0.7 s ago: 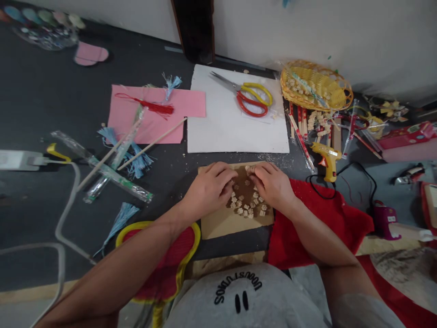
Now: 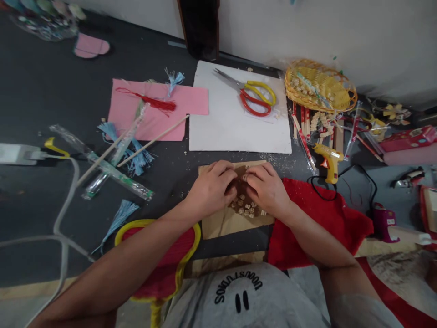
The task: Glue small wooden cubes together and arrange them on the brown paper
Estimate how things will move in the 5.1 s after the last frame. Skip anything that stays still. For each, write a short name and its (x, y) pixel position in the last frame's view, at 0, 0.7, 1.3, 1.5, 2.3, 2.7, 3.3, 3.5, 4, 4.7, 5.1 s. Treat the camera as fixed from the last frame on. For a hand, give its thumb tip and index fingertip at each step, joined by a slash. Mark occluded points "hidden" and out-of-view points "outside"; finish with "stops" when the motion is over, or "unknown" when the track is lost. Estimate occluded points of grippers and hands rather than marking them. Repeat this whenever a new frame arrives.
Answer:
left hand: (231, 183)/(235, 182) (237, 183)/(240, 176) (235, 183)/(240, 178) (235, 183)/(240, 178) (235, 184)/(238, 179) (236, 182)/(239, 178) (235, 183)/(240, 176) (235, 183)/(239, 177) (235, 183)/(240, 177) (228, 168)/(233, 165) (227, 180)/(230, 174)
right hand: (246, 183)/(243, 182) (250, 179)/(252, 176) (250, 182)/(248, 180) (251, 180)/(248, 180) (250, 182)/(248, 180) (261, 173)/(257, 172) (259, 178)/(256, 178) (254, 180)/(251, 181) (253, 179)/(248, 177) (260, 180)/(261, 180) (257, 182)/(256, 179)

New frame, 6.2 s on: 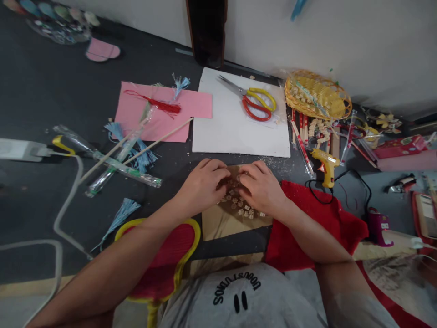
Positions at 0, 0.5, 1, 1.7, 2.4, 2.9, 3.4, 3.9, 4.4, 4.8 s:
small wooden cube: hidden hidden (242, 175) (263, 163) (258, 166) (261, 166) (268, 179) (265, 179) stops
right hand: (238, 188)/(238, 184) (237, 187)/(236, 184) (241, 184)/(240, 180) (260, 171)/(258, 169) (256, 175)/(253, 171) (258, 174)/(255, 169) (267, 185)/(263, 184) (265, 185)/(260, 183) stops

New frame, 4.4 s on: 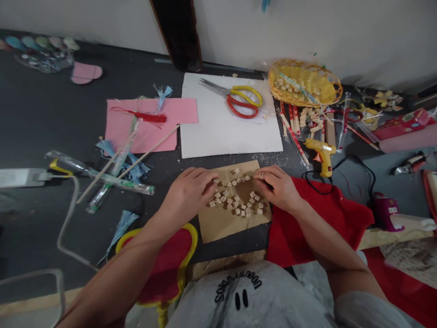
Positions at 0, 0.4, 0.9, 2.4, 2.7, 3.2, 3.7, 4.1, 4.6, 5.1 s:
small wooden cube: (257, 176) (257, 176) (254, 169) (271, 168) (265, 169) (259, 173) (262, 173) (262, 175) hidden hidden
left hand: (212, 183)/(220, 181) (218, 184)/(222, 178) (214, 177)/(219, 173) (234, 190)/(241, 181) (224, 182)/(236, 176) (225, 182)/(233, 180) (224, 182)/(231, 180) (221, 179)/(229, 178) (214, 177)/(224, 174) (214, 182)/(226, 183)
right hand: (258, 182)/(254, 181) (257, 181)/(253, 181) (252, 175)/(247, 174) (275, 172)/(272, 166) (267, 174)/(263, 172) (258, 179)/(254, 177) (264, 177)/(257, 180) (266, 176)/(263, 180) (263, 165)/(261, 171) (240, 179)/(237, 175)

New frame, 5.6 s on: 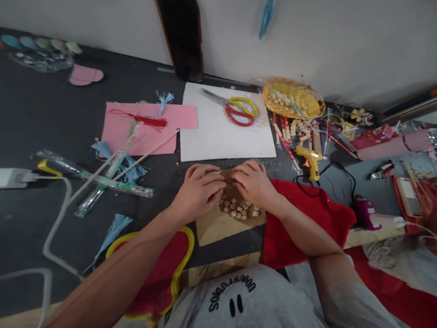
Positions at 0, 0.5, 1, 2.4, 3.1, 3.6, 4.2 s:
left hand: (220, 188)/(227, 188) (220, 189)/(227, 190) (215, 186)/(225, 186) (218, 189)/(227, 190) (224, 194)/(229, 191) stops
right hand: (234, 182)/(232, 180) (234, 180)/(235, 181) (237, 183)/(237, 184) (237, 186)/(233, 187) (237, 186)/(237, 185) (236, 184)/(236, 183) (242, 185)/(243, 181)

